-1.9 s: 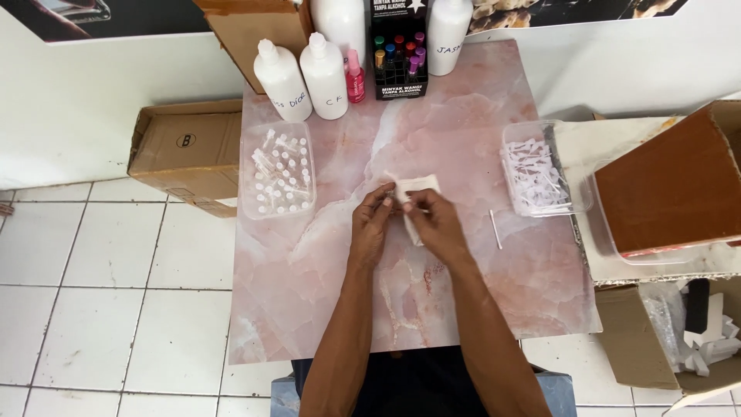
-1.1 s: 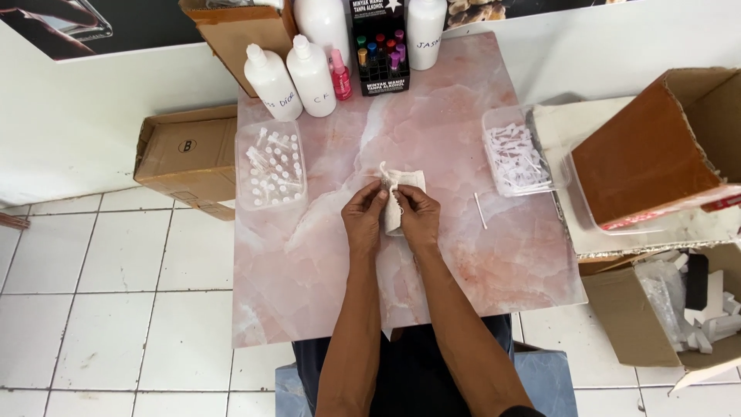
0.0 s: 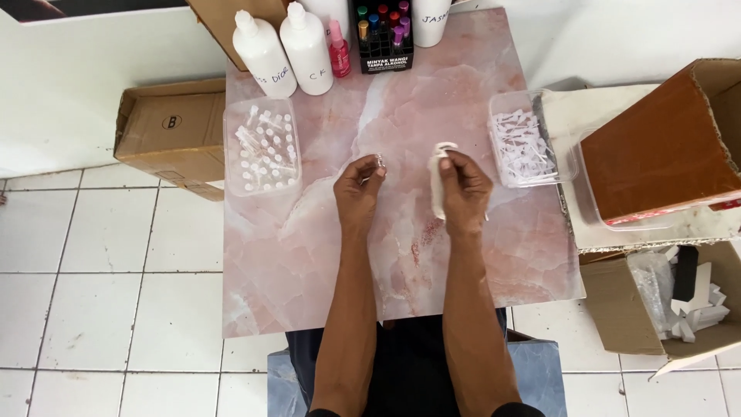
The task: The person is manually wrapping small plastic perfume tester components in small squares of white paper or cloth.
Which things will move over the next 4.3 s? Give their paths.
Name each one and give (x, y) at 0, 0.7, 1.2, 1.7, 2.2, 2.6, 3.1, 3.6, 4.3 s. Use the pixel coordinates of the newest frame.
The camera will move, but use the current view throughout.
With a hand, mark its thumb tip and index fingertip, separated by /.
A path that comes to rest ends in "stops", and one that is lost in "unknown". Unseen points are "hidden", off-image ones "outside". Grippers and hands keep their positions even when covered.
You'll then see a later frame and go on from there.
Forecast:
white cloth: (440, 183) (407, 188) (406, 182) (410, 175) (409, 168) stops
small clear vial: (379, 164) (391, 175) (383, 178) (383, 171) (387, 183) (381, 181) (382, 180) (387, 180) (380, 178)
left hand: (382, 169)/(373, 155) (394, 182)/(387, 168) (390, 182)/(387, 169) (390, 178)/(384, 165) (392, 185)/(387, 176) (392, 184)/(385, 174) (389, 186)/(384, 171) (392, 185)/(388, 173) (385, 183)/(381, 164)
right hand: (443, 158)/(441, 151) (398, 180)/(397, 176) (389, 175)/(387, 166) (391, 172)/(393, 166) (389, 180)/(393, 170) (393, 177)/(390, 168) (392, 176)/(392, 170) (406, 172)/(403, 171) (385, 188)/(390, 174)

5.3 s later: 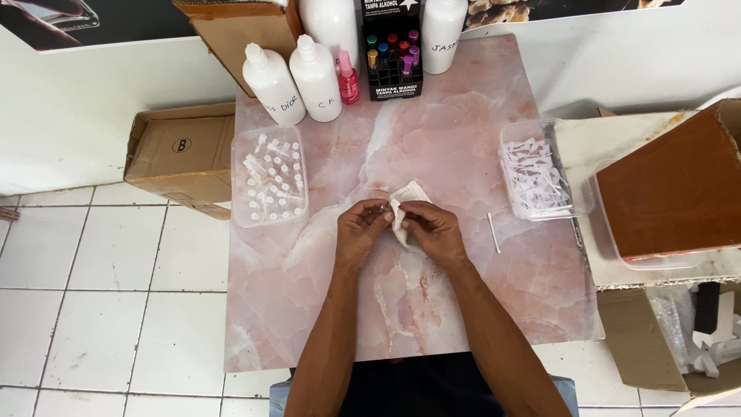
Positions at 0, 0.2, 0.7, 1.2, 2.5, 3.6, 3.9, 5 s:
white cloth: (409, 211) (409, 215) (408, 208) (410, 216) (444, 202) stops
small clear vial: (386, 210) (386, 212) (389, 211) (396, 207) (372, 203) (399, 212) (398, 214) (380, 205)
white cotton swab: (494, 233) (494, 233) (494, 233) (494, 233) (494, 233) (492, 233) (472, 215) (396, 203)
left hand: (393, 213)/(387, 201) (392, 213)/(386, 202) (396, 213)/(391, 203) (403, 215)/(398, 201) (376, 207)/(374, 195) (403, 214)/(404, 200) (405, 216)/(405, 203) (386, 211)/(383, 196)
right hand: (400, 222)/(400, 208) (402, 216)/(404, 212) (395, 217)/(395, 212) (411, 206)/(406, 204) (383, 191)/(381, 189) (489, 244)/(498, 236) (481, 222)/(482, 220) (394, 199)/(394, 197)

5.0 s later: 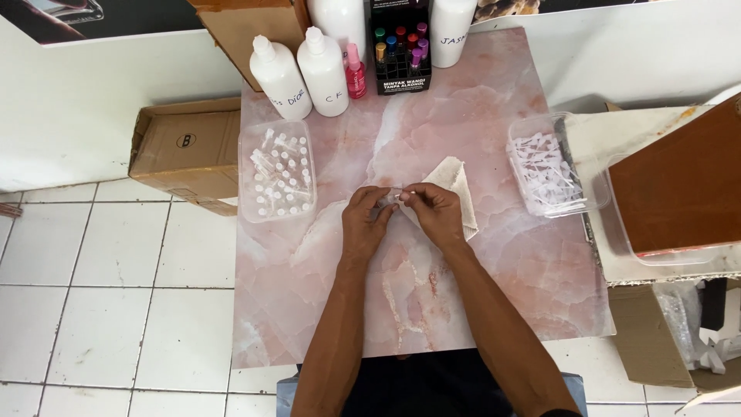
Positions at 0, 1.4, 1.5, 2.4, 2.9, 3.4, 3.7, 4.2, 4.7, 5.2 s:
left hand: (394, 205)/(392, 190) (390, 202)/(385, 193) (390, 203)/(386, 194) (375, 196)/(374, 188) (384, 200)/(381, 192) (392, 206)/(386, 196) stops
right hand: (403, 193)/(403, 191) (414, 200)/(414, 201) (417, 198)/(416, 199) (424, 198)/(419, 197) (415, 206)/(418, 192) (415, 203)/(407, 199) (418, 203)/(404, 196) (421, 203)/(407, 199) (419, 201)/(414, 197) (413, 203)/(407, 206)

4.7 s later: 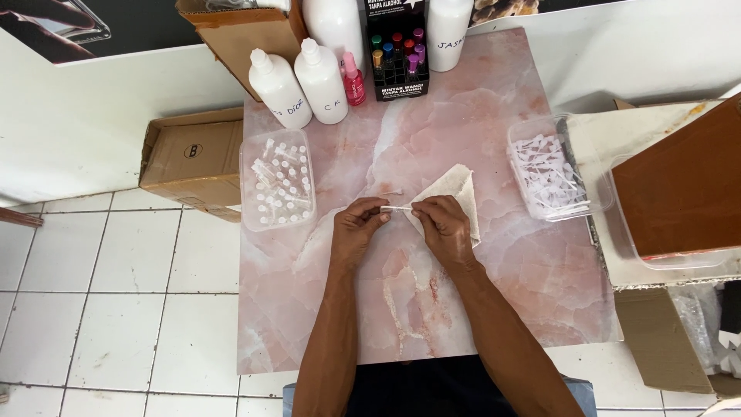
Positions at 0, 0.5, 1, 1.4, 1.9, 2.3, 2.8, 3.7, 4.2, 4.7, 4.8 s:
left hand: (391, 216)/(386, 201) (391, 218)/(388, 203) (390, 215)/(385, 201) (390, 214)/(386, 200) (393, 216)/(388, 203) (388, 212)/(381, 200) (381, 205)/(383, 202) (377, 203)/(383, 204) (392, 218)/(387, 208) (387, 212)/(384, 202) (388, 213)/(385, 201)

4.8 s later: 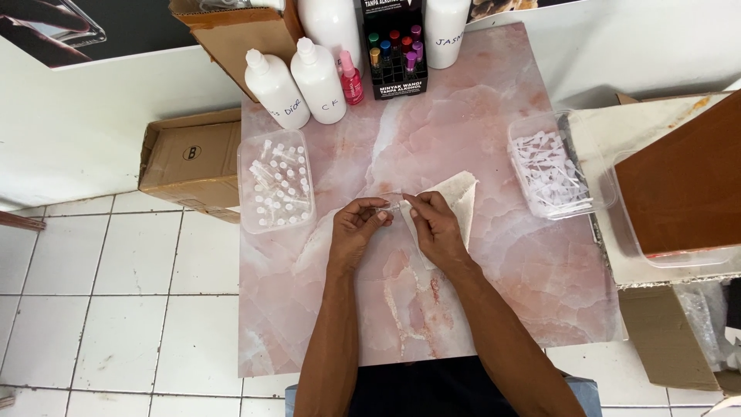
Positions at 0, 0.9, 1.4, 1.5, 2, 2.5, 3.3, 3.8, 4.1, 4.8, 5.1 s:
white cotton swab: (406, 204) (403, 206) (399, 212) (398, 218) (401, 214) (401, 215) (398, 215) (398, 212) (401, 216) (399, 210) (399, 216)
right hand: (416, 209)/(403, 194) (421, 208)/(409, 205) (420, 210)/(406, 211) (412, 213)/(399, 216) (409, 213)/(408, 210) (408, 214)/(402, 210) (406, 212)/(401, 211) (406, 214)/(400, 214) (407, 214)/(400, 215) (412, 209)/(405, 209) (409, 211)/(401, 214)

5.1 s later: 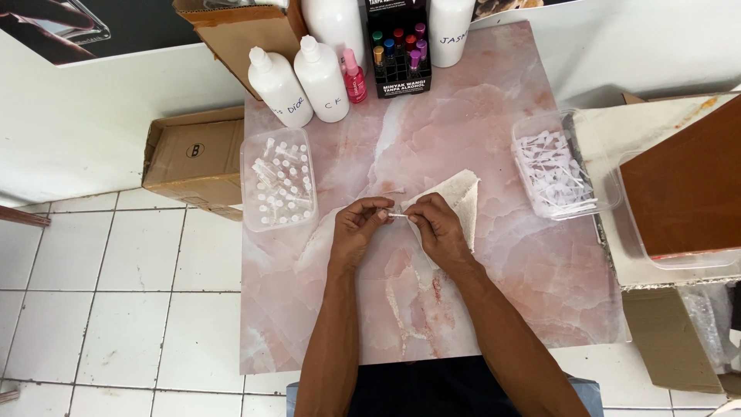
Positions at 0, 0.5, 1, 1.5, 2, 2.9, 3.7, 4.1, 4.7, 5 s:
white cotton swab: (402, 215) (403, 214) (401, 214) (403, 214) (406, 207) (487, 182) stops
left hand: (388, 211)/(388, 204) (389, 214)/(389, 199) (383, 206)/(394, 200) (390, 214)/(390, 205) (390, 212)/(389, 199) (394, 213)/(388, 199) (387, 213)/(385, 199) (388, 213)/(383, 192) stops
right hand: (412, 211)/(404, 213) (413, 211)/(407, 213) (414, 210)/(407, 213) (412, 211)/(406, 212) (420, 205)/(415, 208) (492, 191)/(494, 185) (437, 193)/(435, 192) (397, 193)/(395, 188) (407, 190)/(403, 183) (395, 193)/(395, 187)

